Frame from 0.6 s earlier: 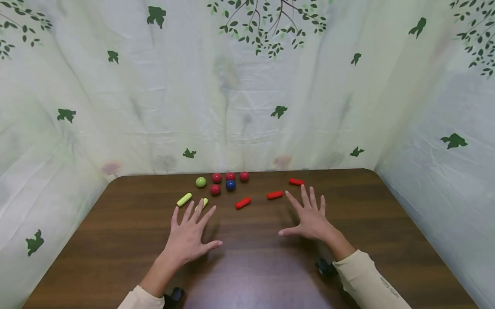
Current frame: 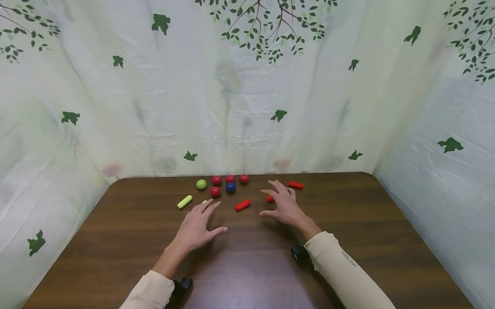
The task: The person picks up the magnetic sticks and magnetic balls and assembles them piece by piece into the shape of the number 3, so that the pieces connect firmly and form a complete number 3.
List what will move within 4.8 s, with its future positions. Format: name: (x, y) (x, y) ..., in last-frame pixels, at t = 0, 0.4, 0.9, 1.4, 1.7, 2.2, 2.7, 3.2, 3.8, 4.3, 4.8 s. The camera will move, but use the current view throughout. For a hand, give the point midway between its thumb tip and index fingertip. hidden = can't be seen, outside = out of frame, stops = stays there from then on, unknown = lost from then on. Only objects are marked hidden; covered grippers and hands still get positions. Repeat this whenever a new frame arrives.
red magnetic stick: (243, 205) (243, 205) (242, 206) (242, 209) (243, 216) (248, 235) (251, 246) (251, 250) stops
left hand: (217, 215) (221, 210) (220, 210) (224, 213) (226, 218) (235, 235) (242, 247) (241, 253) stops
right hand: (253, 202) (240, 202) (234, 207) (235, 209) (236, 216) (242, 236) (245, 247) (247, 252) (246, 253) (246, 254) (246, 247)

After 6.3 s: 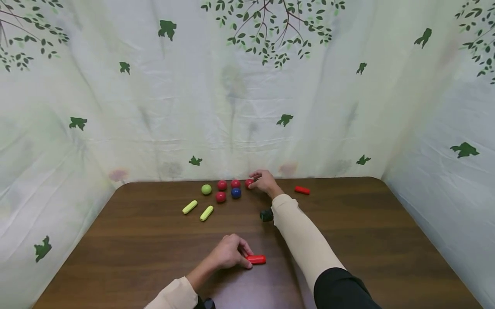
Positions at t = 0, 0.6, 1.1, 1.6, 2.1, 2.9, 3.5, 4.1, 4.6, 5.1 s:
red magnetic ball: (250, 184) (248, 184) (255, 184) (268, 199) (277, 224) (277, 251) (277, 257) stops
right hand: (242, 181) (238, 186) (245, 184) (258, 198) (267, 223) (267, 249) (266, 254) stops

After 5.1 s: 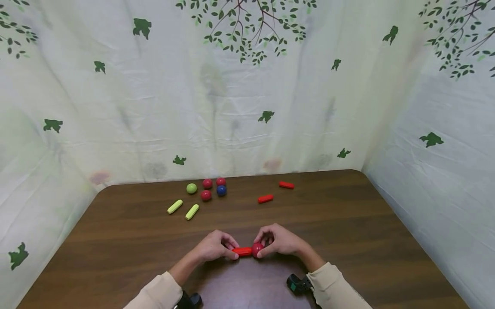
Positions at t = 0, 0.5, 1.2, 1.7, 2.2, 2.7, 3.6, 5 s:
red magnetic ball: (206, 196) (206, 196) (206, 196) (206, 196) (206, 195) (205, 198) (204, 208) (216, 252)
left hand: (232, 253) (231, 253) (213, 218) (203, 195) (203, 195) (202, 199) (201, 208) (213, 255)

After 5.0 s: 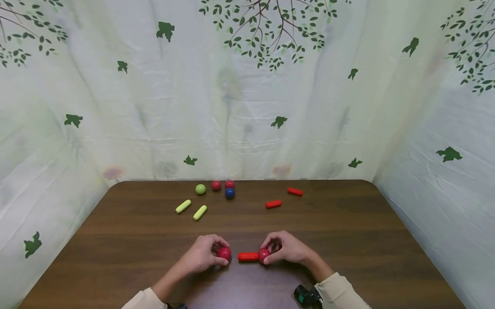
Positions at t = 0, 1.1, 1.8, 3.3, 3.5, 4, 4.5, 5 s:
left hand: (221, 256) (229, 259) (229, 259) (245, 257) stops
right hand: (256, 255) (256, 255) (256, 255) (256, 255) (256, 254) (256, 254) (256, 249) (267, 208)

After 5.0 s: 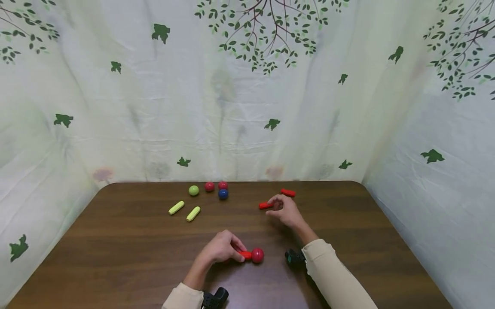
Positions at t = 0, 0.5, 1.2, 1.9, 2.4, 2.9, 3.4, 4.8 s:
red magnetic stick: (266, 205) (267, 205) (267, 206) (267, 203) (265, 206) (266, 216) (264, 228) (258, 237)
right hand: (260, 209) (256, 205) (256, 208) (258, 203) (256, 204) (256, 210) (254, 223) (248, 232)

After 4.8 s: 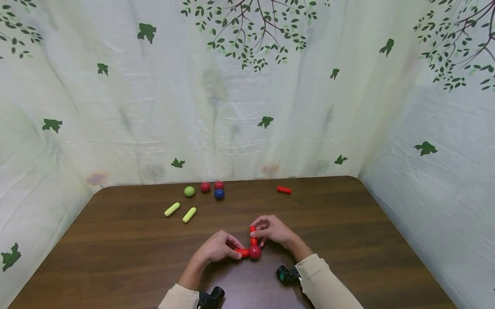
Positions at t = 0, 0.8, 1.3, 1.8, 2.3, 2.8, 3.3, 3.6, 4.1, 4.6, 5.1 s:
blue magnetic ball: (219, 194) (219, 194) (219, 194) (219, 194) (219, 194) (219, 194) (220, 194) (220, 196) (219, 199) (229, 203) (240, 202)
right hand: (243, 232) (243, 232) (243, 231) (248, 224) (246, 211) (228, 194) (215, 194) (217, 197) (214, 200) (220, 203) (231, 202)

